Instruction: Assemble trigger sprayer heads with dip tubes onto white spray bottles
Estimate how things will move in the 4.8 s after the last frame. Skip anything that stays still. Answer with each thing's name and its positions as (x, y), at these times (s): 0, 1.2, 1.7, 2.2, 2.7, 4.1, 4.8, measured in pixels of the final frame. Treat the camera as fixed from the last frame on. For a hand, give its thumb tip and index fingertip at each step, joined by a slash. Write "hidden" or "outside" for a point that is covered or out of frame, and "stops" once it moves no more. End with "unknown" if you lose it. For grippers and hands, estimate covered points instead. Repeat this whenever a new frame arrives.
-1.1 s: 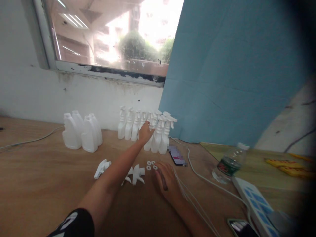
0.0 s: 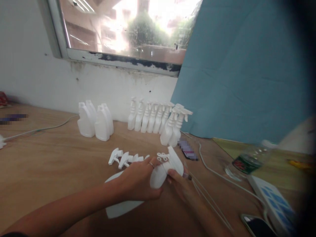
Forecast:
white plastic bottle: (131, 194) (131, 220) (72, 131) (78, 127) stops
white trigger sprayer head: (174, 162) (204, 168) (207, 145) (199, 149) (199, 146) (136, 173) (135, 170)
thin metal pry tool: (187, 176) (176, 170) (200, 163) (215, 160) (203, 158) (163, 186) (163, 186)
translucent dip tube: hidden (176, 189) (198, 195) hidden hidden hidden hidden
left hand: (162, 189)/(159, 166) (135, 197)/(146, 209) (72, 118)/(64, 110) (79, 115)/(66, 109) (79, 115)/(66, 109) (137, 172)/(141, 171) (138, 164)/(140, 169)
right hand: (167, 168)/(166, 164) (201, 183)/(177, 164) (211, 147)/(202, 148) (197, 155)/(201, 159) (194, 150)/(195, 151) (160, 187)/(156, 171) (157, 184)/(154, 184)

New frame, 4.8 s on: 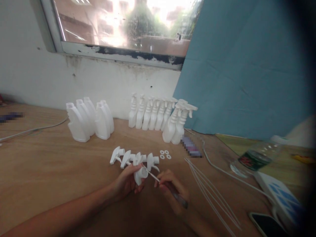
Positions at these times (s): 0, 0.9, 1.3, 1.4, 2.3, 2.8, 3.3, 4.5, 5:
white trigger sprayer head: (140, 171) (142, 178) (144, 184) (142, 181) (142, 175) (144, 195) (109, 175) (106, 152) (116, 154)
thin metal pry tool: (170, 188) (176, 196) (175, 197) (173, 194) (186, 199) (187, 168) (187, 170) (180, 167) (166, 164)
small white ring gasket: hidden hidden hidden hidden (158, 169) (166, 165) stops
left hand: (142, 164)/(143, 169) (150, 178)/(147, 173) (151, 183)/(148, 179) (149, 179)/(147, 177) (145, 170)/(146, 172) (150, 200)/(145, 192) (112, 177)/(112, 169) (111, 154)/(111, 148) (120, 157)/(121, 147)
right hand: (163, 186)/(160, 186) (166, 187)/(159, 194) (166, 187)/(161, 198) (164, 185)/(158, 195) (172, 181)/(162, 175) (177, 158)/(169, 165) (178, 159)/(171, 168) (172, 159)/(168, 159) (163, 161)/(158, 154)

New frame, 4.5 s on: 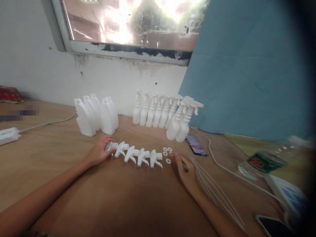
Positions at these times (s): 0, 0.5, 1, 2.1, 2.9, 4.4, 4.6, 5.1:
white plastic bottle: (174, 127) (174, 127) (174, 127) (171, 127) (147, 156) (104, 126) stops
white trigger sprayer head: (111, 147) (119, 149) (128, 150) (119, 148) stops
white trigger sprayer head: (185, 103) (185, 103) (185, 103) (178, 101) (187, 116) (204, 137) (206, 136) (197, 142)
thin metal pry tool: (183, 164) (168, 160) (180, 165) (200, 165) (199, 137) hidden hidden hidden
translucent dip tube: hidden hidden hidden hidden hidden (222, 188) (220, 188) (208, 179)
left hand: (115, 149)/(115, 143) (124, 152)/(125, 143) (134, 153)/(133, 144) (177, 116)/(176, 112) (173, 141)/(168, 133) (109, 110)/(101, 110) (109, 111)/(99, 110) (108, 113)/(98, 112)
right hand: (175, 155)/(170, 156) (166, 157)/(161, 150) (177, 159)/(171, 156) (193, 157)/(188, 154) (180, 123)/(177, 123) (210, 141)/(214, 147) (208, 143)/(213, 150) (198, 146)/(196, 146)

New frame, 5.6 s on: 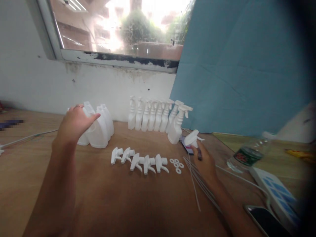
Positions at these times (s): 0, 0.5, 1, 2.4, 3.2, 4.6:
white trigger sprayer head: (193, 138) (159, 173) (147, 176) (137, 172) (134, 178) (141, 191)
thin metal pry tool: (198, 152) (175, 189) (170, 187) (161, 200) (155, 203) (201, 161)
translucent dip tube: (194, 182) (193, 185) (190, 190) stops
right hand: (192, 147)/(194, 139) (164, 179)/(162, 174) (162, 187)/(157, 170) (153, 191)/(147, 192) (147, 199)/(140, 193) (188, 154)/(185, 157)

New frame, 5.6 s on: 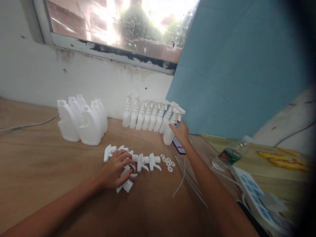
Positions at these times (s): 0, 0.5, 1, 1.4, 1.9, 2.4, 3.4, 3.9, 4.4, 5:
white plastic bottle: (169, 133) (144, 148) (140, 154) (144, 154) (143, 154) (123, 170) (53, 137) (56, 134) (59, 131) (61, 129)
white trigger sprayer head: (178, 111) (170, 110) (170, 115) (180, 117) (194, 111) (240, 100) (185, 146) (187, 145) (197, 140) (163, 162)
thin metal pry tool: hidden hidden (169, 125) (175, 127) (182, 129) (201, 133) hidden hidden (201, 149) hidden
translucent dip tube: hidden hidden hidden hidden hidden (179, 128) (202, 181) (199, 178) hidden hidden
left hand: (130, 170)/(135, 166) (162, 123)/(154, 113) (161, 135)/(156, 125) (163, 137)/(151, 132) (161, 132)/(155, 126) (137, 160)/(141, 145) (59, 119)/(51, 115) unknown
right hand: (170, 124)/(175, 121) (152, 124)/(161, 122) (157, 124)/(158, 122) (161, 122)/(163, 122) (171, 123)/(163, 121) (224, 108)/(217, 104) (185, 149)/(193, 156) (184, 147)/(184, 150) (194, 142)/(192, 144) (165, 154)/(162, 170)

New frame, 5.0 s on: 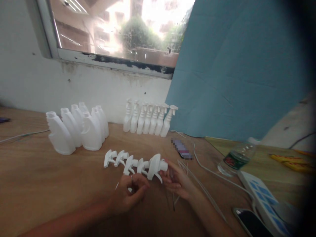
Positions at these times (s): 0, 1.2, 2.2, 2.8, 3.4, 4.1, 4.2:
white trigger sprayer head: (157, 166) (129, 163) (136, 170) (132, 170) (134, 168) (112, 170) (113, 172)
thin metal pry tool: hidden (155, 172) (162, 181) (154, 189) (159, 201) (182, 161) (186, 160)
left hand: (148, 186)/(147, 187) (133, 154)/(130, 159) (138, 166)/(134, 167) (137, 156)/(135, 163) (137, 159)/(137, 162) (118, 167)/(119, 165) (119, 169)/(121, 168)
right hand: (163, 158)/(161, 174) (154, 172)/(150, 167) (159, 177)/(154, 180) (149, 190)/(142, 180) (150, 193)/(141, 181) (175, 154)/(171, 156) (180, 153)/(175, 154)

